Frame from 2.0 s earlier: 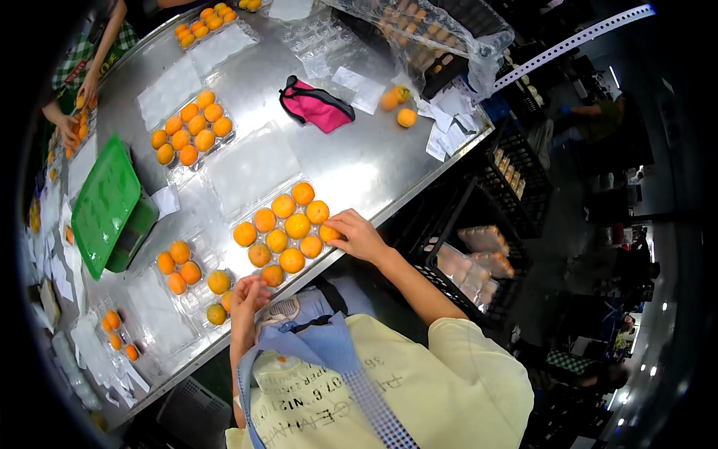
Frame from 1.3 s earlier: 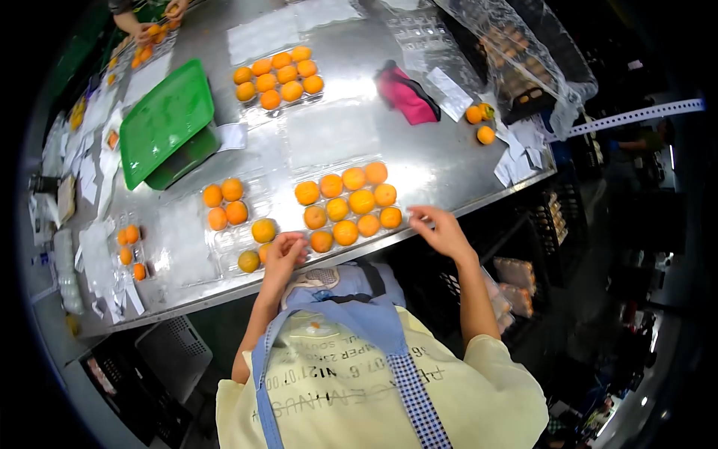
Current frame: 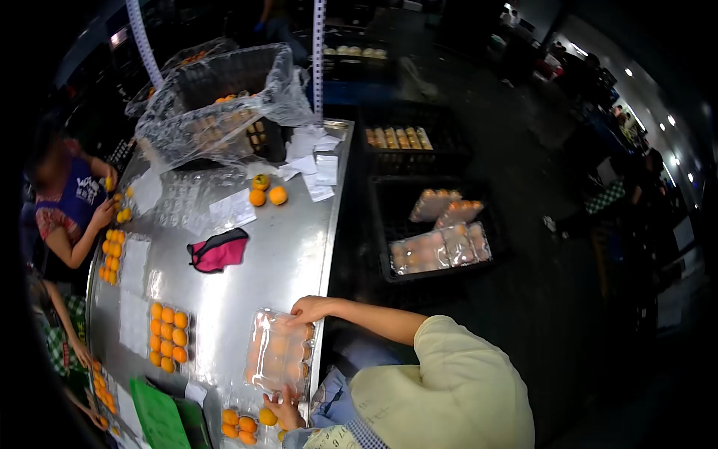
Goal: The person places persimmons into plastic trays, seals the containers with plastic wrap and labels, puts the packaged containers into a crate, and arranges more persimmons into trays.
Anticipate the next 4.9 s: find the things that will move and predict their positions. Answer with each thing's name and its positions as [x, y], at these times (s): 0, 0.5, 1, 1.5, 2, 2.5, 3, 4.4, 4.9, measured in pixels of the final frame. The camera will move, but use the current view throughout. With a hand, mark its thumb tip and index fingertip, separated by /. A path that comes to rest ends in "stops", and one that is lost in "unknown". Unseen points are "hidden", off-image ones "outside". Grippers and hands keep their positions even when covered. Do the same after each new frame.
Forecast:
clear clamshell tray of twelve persimmons: [279, 351] [269, 379] outside [163, 436] outside outside outside [211, 407] [261, 348]
left hand: [283, 387]/[266, 391] [275, 413]/[264, 408] outside outside outside outside outside [228, 428]/[210, 425] [276, 375]/[258, 379]
right hand: [289, 325]/[298, 319] [285, 347]/[286, 346] [186, 422]/[190, 418] [148, 408]/[156, 403] [141, 422]/[146, 407] [142, 422]/[136, 408] [146, 419]/[143, 405] [228, 371]/[224, 359] [277, 314]/[273, 305]

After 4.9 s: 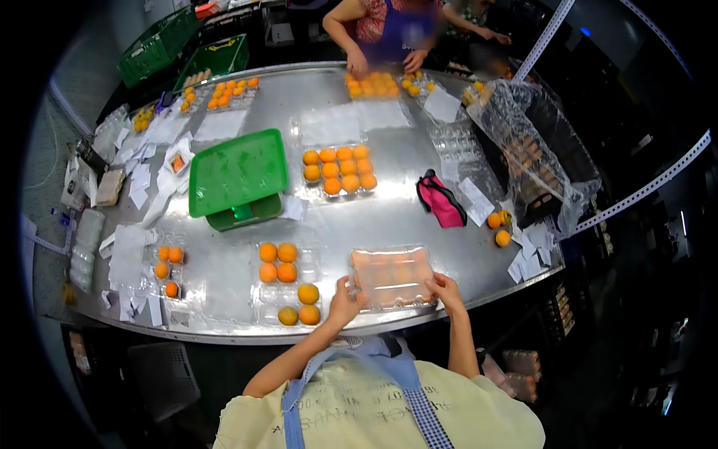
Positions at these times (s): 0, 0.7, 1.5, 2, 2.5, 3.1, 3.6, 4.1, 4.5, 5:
clear clamshell tray of twelve persimmons: [393, 277] [400, 279] [393, 268] [394, 267] [396, 268] [394, 269] [401, 267] [398, 274] [400, 277] [398, 254]
left hand: [368, 297]/[348, 278] [383, 262]/[366, 222] [362, 200]/[354, 197] [359, 196]/[354, 195] [360, 196]/[355, 195] [355, 192]/[351, 190] [359, 224]/[357, 218] [356, 308]/[367, 296] [366, 306]/[351, 295] [364, 285]/[354, 278]
right hand: [427, 282]/[428, 274] [462, 222]/[431, 227] [392, 229]/[389, 209] [391, 227]/[391, 209] [424, 192]/[429, 188] [421, 193]/[422, 192] [438, 214]/[438, 209] [446, 294]/[436, 285] [430, 294]/[441, 276] [423, 274]/[427, 269]

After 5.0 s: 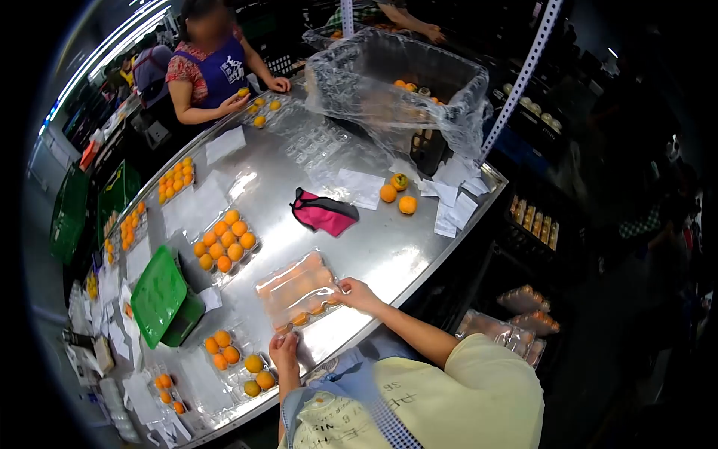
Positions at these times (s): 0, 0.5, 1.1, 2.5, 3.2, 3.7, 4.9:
clear clamshell tray of twelve persimmons: [298, 292] [300, 292] [298, 292] [290, 297] [291, 297] [298, 309] [302, 312]
left hand: [288, 334]/[280, 331] [291, 326]/[301, 325] [292, 327]/[295, 325] [299, 328]/[303, 328] [269, 325]/[274, 326] [286, 339]/[288, 342] [283, 339]/[285, 343]
right hand: [332, 296]/[339, 287] [332, 297]/[339, 287] [332, 297]/[339, 287] [330, 306]/[332, 308] [342, 276]/[342, 278] [340, 290]/[345, 292] [320, 224]/[319, 212]

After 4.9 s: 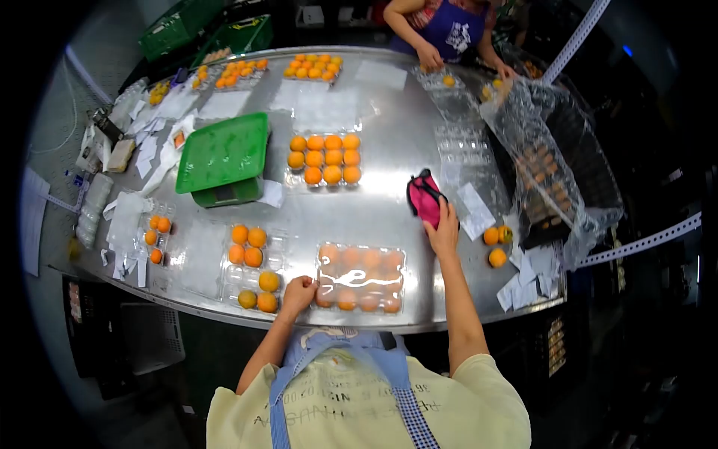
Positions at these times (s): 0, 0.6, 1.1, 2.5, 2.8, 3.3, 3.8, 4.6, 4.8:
clear clamshell tray of twelve persimmons: [360, 278] [351, 276] [359, 280] [311, 292] [326, 281] [318, 277] [359, 274] stops
pink cloth with black trim: [426, 199] [368, 262] [319, 260] [431, 245] [427, 239] stops
persimmon picture label: [179, 138] [179, 138] [179, 138] [179, 138] [179, 138] [179, 138] [179, 139] [147, 138] [154, 164]
white label backing paper: hidden hidden hidden hidden hidden hidden [177, 139] [143, 139] [152, 160]
left hand: [317, 283]/[313, 286] [317, 284]/[314, 286] [312, 286]/[311, 285] [247, 288]/[249, 277] [157, 275]/[159, 271] [158, 177]/[160, 181] [177, 147]/[177, 156] [143, 151]/[146, 151] [144, 189]/[146, 189]
right hand: [431, 217]/[439, 207] [355, 296]/[357, 280] [311, 295]/[304, 270] [420, 242]/[436, 230] [386, 259]/[397, 246] [337, 265]/[334, 252] [337, 296]/[330, 292] [300, 268]/[295, 263] [239, 233]/[239, 223]

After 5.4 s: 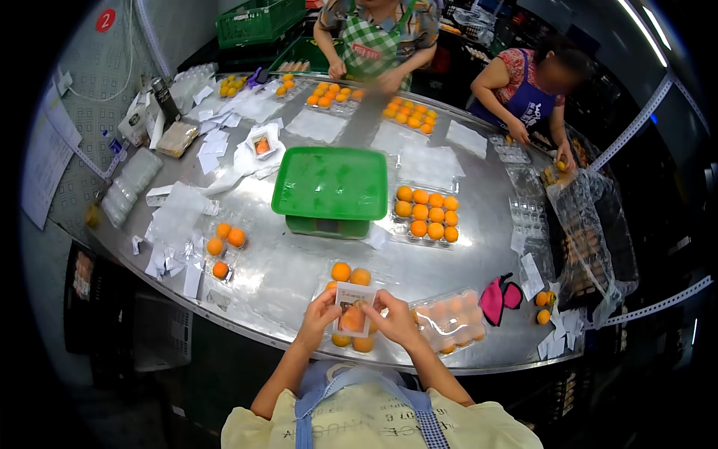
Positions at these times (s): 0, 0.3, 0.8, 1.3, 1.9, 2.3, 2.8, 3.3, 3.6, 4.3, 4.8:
persimmon picture label: [355, 312] [381, 321] [390, 343] [388, 341] [387, 340] [384, 341] [409, 346] [454, 330] [455, 340] [454, 341] [453, 330]
white label backing paper: [355, 309] [378, 313] [385, 337] [385, 331] [386, 326] [385, 325] [328, 311] [397, 361] [407, 366] [411, 367] [407, 358]
left hand: [346, 311]/[345, 291] [378, 309]/[379, 304] [387, 315]/[386, 324] [385, 317]/[377, 329] [387, 316]/[381, 324] [381, 312]/[376, 324] [317, 287]/[319, 283] [429, 328]/[426, 327] [441, 335]/[433, 336] [442, 337]/[436, 338] [440, 324]/[430, 327]
right hand: [365, 309]/[368, 300] [401, 312]/[406, 299] [401, 323]/[402, 316] [398, 329]/[400, 324] [399, 328]/[402, 323] [398, 332]/[401, 328] [422, 350]/[426, 346] [469, 333]/[471, 332] [469, 341]/[470, 340] [469, 347]/[472, 346] [470, 331]/[470, 330]

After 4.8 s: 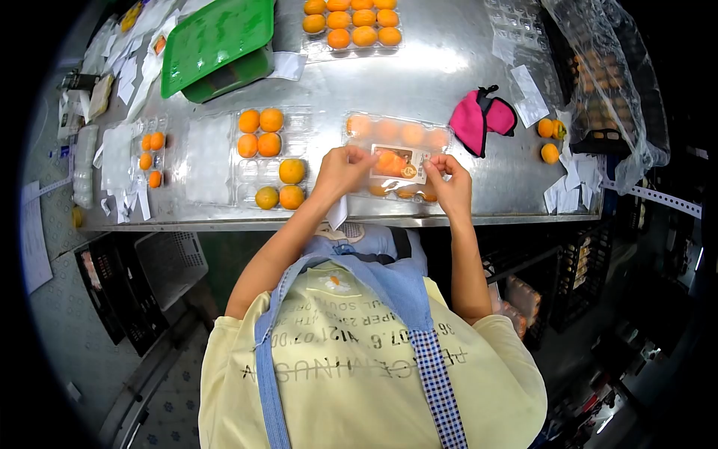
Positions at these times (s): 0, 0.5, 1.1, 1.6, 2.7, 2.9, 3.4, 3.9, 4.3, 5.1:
clear clamshell tray of twelve persimmons: [396, 156] [396, 156] [396, 156] [396, 156] [389, 159] [384, 165] [394, 158] stops
white label backing paper: [338, 212] [342, 206] [342, 203] hidden [299, 282] [275, 310] [238, 354] [224, 357] [214, 358] [289, 228]
left hand: [376, 157]/[366, 163] [378, 151]/[366, 157] [376, 150]/[365, 156] [376, 150]/[366, 156] [292, 236]/[293, 229] [280, 279]/[284, 274] [248, 362]/[234, 340] [247, 373]/[238, 367] [197, 351]/[198, 345] [259, 209]/[286, 214]
right hand: [427, 165]/[431, 164] [426, 161]/[429, 162] [425, 157]/[428, 160] [424, 157]/[428, 160] [423, 143]/[435, 120] [411, 162]/[409, 149] [300, 242]/[295, 243] [235, 280]/[231, 283] [251, 268]/[246, 271] [313, 260]/[299, 239]

